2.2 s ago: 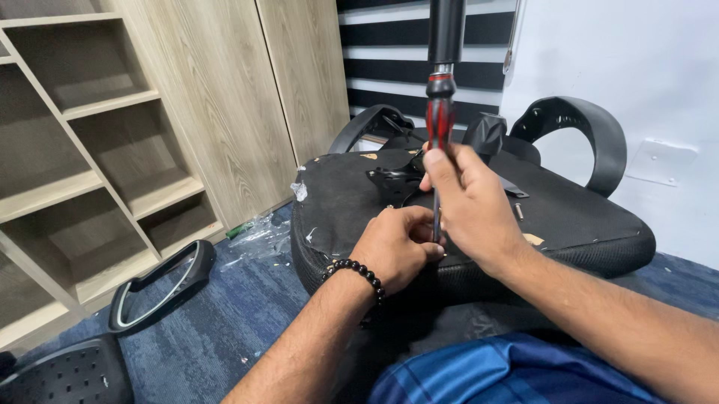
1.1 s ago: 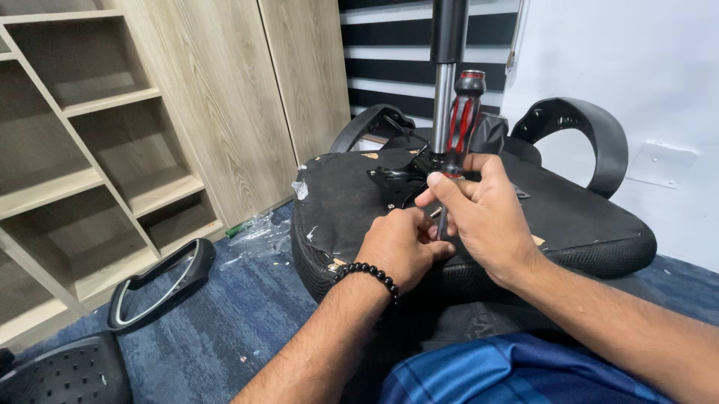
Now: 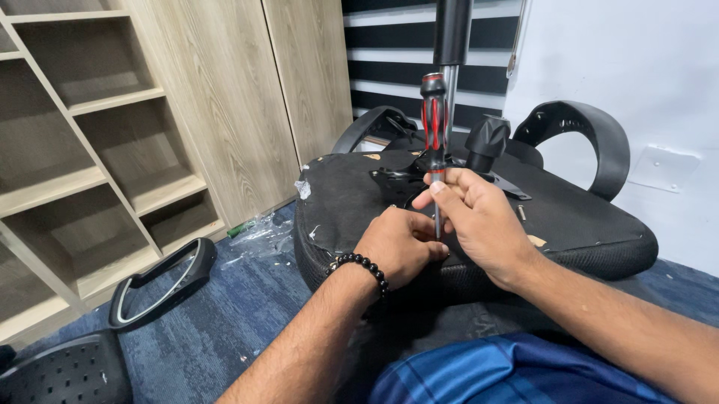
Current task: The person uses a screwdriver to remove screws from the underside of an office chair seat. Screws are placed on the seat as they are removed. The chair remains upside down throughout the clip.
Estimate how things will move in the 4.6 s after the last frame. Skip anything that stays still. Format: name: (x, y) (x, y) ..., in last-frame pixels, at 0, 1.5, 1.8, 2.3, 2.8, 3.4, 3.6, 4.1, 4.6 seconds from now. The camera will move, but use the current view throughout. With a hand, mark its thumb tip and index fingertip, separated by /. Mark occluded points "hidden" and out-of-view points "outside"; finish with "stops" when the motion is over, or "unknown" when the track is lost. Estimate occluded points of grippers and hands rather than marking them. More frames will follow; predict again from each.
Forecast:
red and black screwdriver: (436, 150) (431, 149) (444, 147) (449, 147) (440, 145) (434, 146) (440, 146) stops
right hand: (434, 185)/(421, 184) (436, 204)/(415, 194) (437, 197)/(436, 197) (441, 193)/(431, 209) (438, 203)/(427, 200) (441, 200)/(430, 200) (444, 196)/(427, 203) (442, 196)/(422, 190) (443, 193)/(433, 205)

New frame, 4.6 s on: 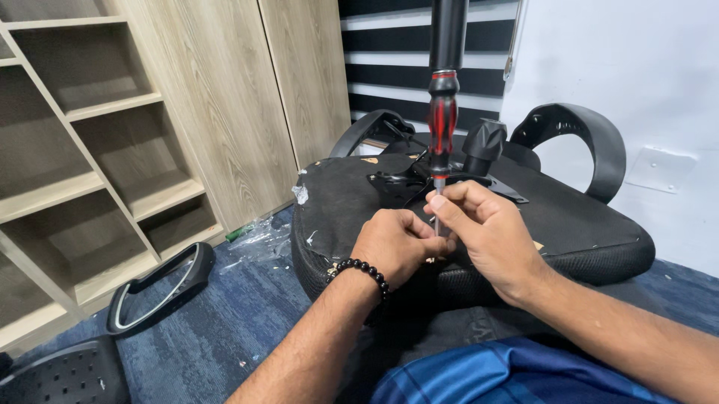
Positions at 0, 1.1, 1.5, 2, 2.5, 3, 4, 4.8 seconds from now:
red and black screwdriver: (442, 150) (444, 147) (445, 147) (445, 148) (448, 149) (452, 149) (462, 148) (440, 147)
left hand: (445, 248)/(427, 249) (444, 245)/(434, 248) (446, 246)/(447, 243) (446, 249)/(432, 247) (445, 247)/(426, 247) (443, 245)/(440, 248) (447, 249)/(430, 247) (444, 253)/(439, 245)
right hand: (439, 199)/(431, 210) (438, 204)/(421, 199) (440, 201)/(416, 201) (440, 199)/(432, 199) (435, 206)/(417, 209) (440, 198)/(415, 197) (441, 200)/(427, 195) (440, 198)/(422, 197)

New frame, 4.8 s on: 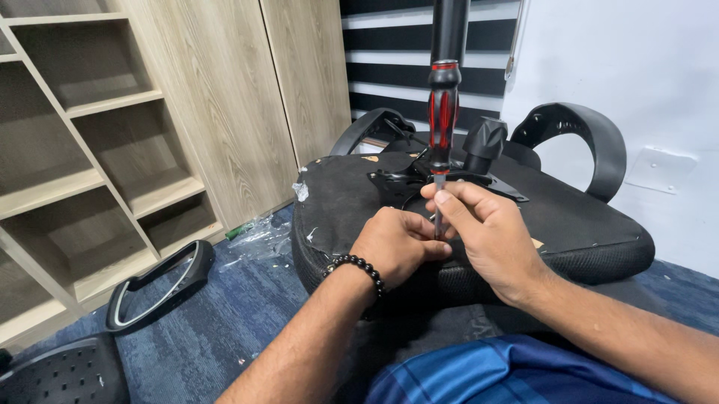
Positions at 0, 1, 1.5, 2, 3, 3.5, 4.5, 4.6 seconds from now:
red and black screwdriver: (440, 146) (464, 147) (468, 149) (468, 148) (430, 148) (446, 146) (454, 143) (451, 143)
left hand: (444, 252)/(439, 244) (449, 251)/(431, 250) (442, 253)/(443, 242) (452, 253)/(423, 246) (450, 251)/(434, 243) stops
right hand: (441, 197)/(422, 196) (447, 194)/(432, 184) (452, 189)/(443, 195) (446, 194)/(434, 186) (433, 198)/(420, 206) (439, 193)/(430, 197) (442, 192)/(424, 187) (441, 195)/(425, 187)

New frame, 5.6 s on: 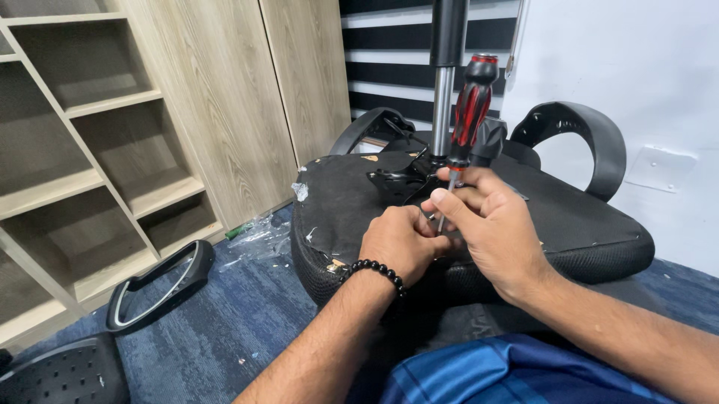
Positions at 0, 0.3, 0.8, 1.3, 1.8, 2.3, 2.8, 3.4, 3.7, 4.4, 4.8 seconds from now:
red and black screwdriver: (462, 141) (453, 142) (455, 141) (456, 139) (442, 140) (435, 141) (459, 138) (465, 141) (446, 138) (455, 139) (460, 137)
left hand: (454, 246)/(423, 245) (446, 248)/(434, 245) (444, 245)/(445, 246) (450, 243)/(434, 245) (447, 249)/(450, 249) (448, 250)/(439, 241) (448, 244)/(447, 245) (448, 245)/(447, 242) (446, 244)/(440, 243) (461, 247)/(442, 239) (444, 239)/(446, 238)
right hand: (443, 194)/(437, 176) (436, 197)/(440, 195) (448, 192)/(429, 198) (441, 198)/(433, 185) (442, 197)/(427, 195) (437, 194)/(430, 195) (456, 187)/(433, 193) (445, 195)/(434, 177) (439, 197)/(444, 182) (447, 188)/(435, 185) (453, 186)/(436, 187)

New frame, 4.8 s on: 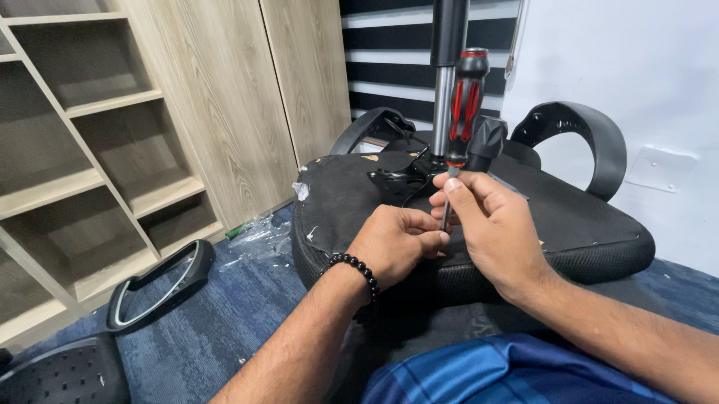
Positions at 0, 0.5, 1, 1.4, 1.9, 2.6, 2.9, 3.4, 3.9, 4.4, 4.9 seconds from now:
red and black screwdriver: (460, 137) (458, 138) (465, 141) (474, 143) (480, 141) (476, 141) (466, 140) (463, 141) (463, 144) (466, 140) (471, 141)
left hand: (443, 239)/(445, 238) (445, 239)/(440, 237) (455, 246)/(434, 245) (453, 240)/(427, 243) (440, 244)/(439, 236) (449, 246)/(438, 241) (449, 241)/(441, 240) (452, 243)/(435, 242) (442, 239)/(441, 235) (451, 242)/(436, 235) (448, 241)/(429, 241)
right hand: (452, 185)/(435, 186) (444, 191)/(443, 187) (449, 190)/(438, 183) (451, 185)/(443, 188) (457, 183)/(442, 175) (450, 187)/(445, 165) (445, 188)/(444, 173) (450, 192)/(442, 183) (443, 195)/(432, 187) stops

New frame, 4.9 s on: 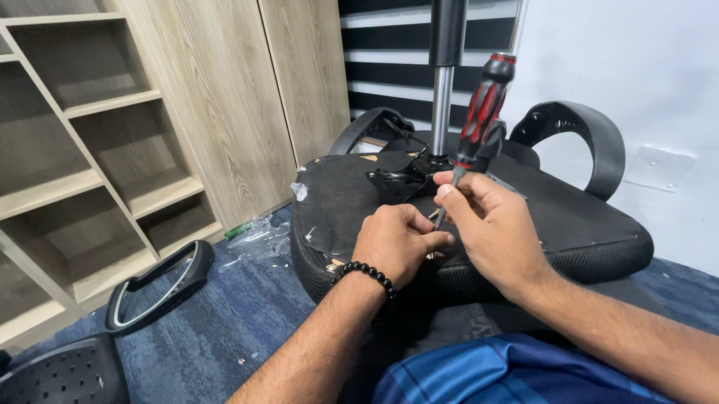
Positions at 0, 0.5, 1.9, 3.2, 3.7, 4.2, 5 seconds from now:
red and black screwdriver: (471, 140) (448, 141) (477, 147) (466, 139) (470, 141) stops

